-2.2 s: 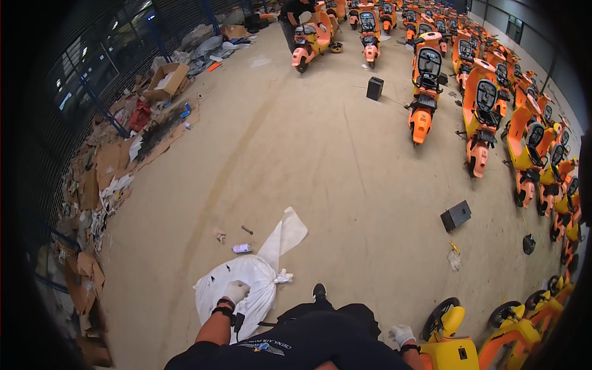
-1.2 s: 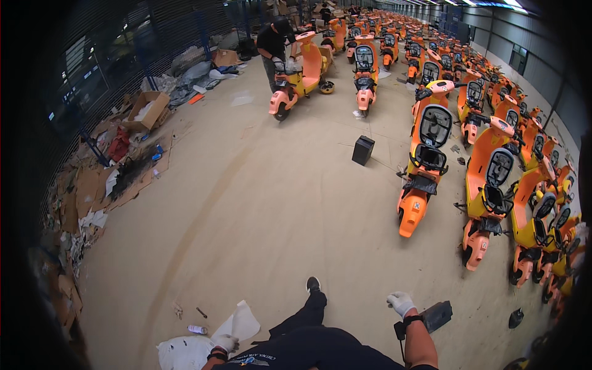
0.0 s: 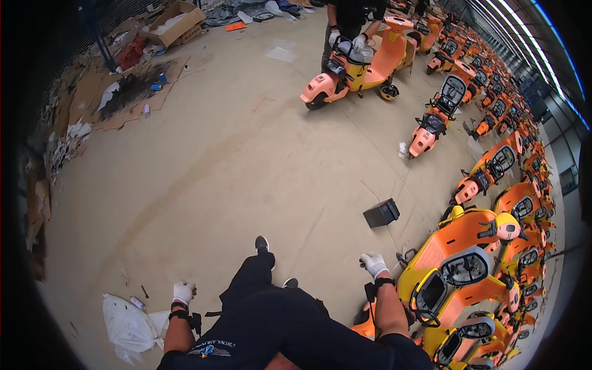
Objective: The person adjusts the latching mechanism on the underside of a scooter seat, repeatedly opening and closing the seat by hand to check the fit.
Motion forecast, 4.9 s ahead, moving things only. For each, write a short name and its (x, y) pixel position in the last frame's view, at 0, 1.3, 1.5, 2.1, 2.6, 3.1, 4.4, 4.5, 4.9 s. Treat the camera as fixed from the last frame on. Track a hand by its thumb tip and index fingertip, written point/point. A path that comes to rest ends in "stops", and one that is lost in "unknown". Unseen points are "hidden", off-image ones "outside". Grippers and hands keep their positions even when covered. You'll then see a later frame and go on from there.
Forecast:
left hand: (195, 285)/(195, 287) (221, 156)/(220, 158) (225, 141)/(225, 144) (242, 118)/(240, 121) (233, 136)/(232, 140) (236, 130)/(235, 133) (234, 130)/(233, 134) (234, 130)/(233, 134) (231, 135)/(231, 139)
right hand: (363, 257)/(361, 260) (349, 128)/(349, 135) (349, 132)/(347, 138) (351, 168)/(349, 174) (352, 152)/(350, 158) (351, 158)/(350, 163) (348, 155)/(347, 160) stops

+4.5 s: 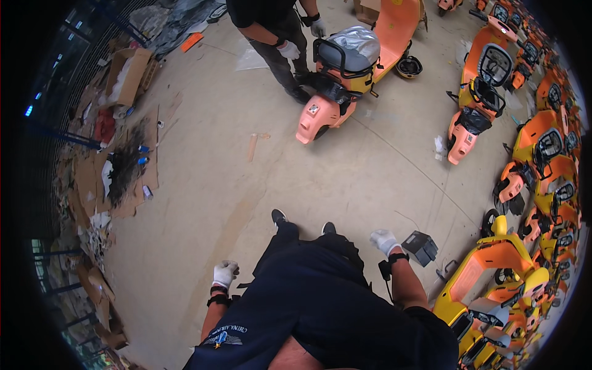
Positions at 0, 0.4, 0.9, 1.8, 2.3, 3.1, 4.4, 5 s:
left hand: (236, 263)/(237, 265) (236, 267)/(238, 270) (225, 254)/(226, 252) (186, 159)/(186, 164) (178, 152)/(179, 154) (204, 29)/(203, 32) outside outside
right hand: (372, 234)/(372, 236) (369, 232)/(368, 235) (341, 201)/(344, 204) (292, 140)/(297, 143) (243, 48)/(247, 51) (254, 67)/(254, 73) (300, 7)/(301, 13) outside

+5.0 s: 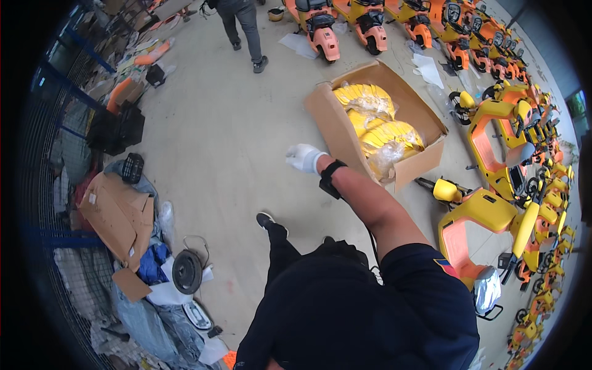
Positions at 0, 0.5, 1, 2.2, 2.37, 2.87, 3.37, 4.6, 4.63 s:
left hand: (255, 329)/(255, 330) (167, 189)/(168, 193) (192, 201)/(192, 207) (189, 67)/(188, 71) (173, 90)/(173, 94) (181, 78)/(181, 82) (195, 21)/(194, 25) (188, 19)/(187, 22) (188, 16)/(187, 19)
right hand: (292, 165)/(292, 163) (342, 222)/(342, 225) (296, 136)/(299, 140) (284, 20)/(296, 13) (284, 29)/(294, 26) (237, 29)/(239, 32) (253, 20)/(256, 23) (230, 4)/(232, 7) (229, 2)/(232, 5)

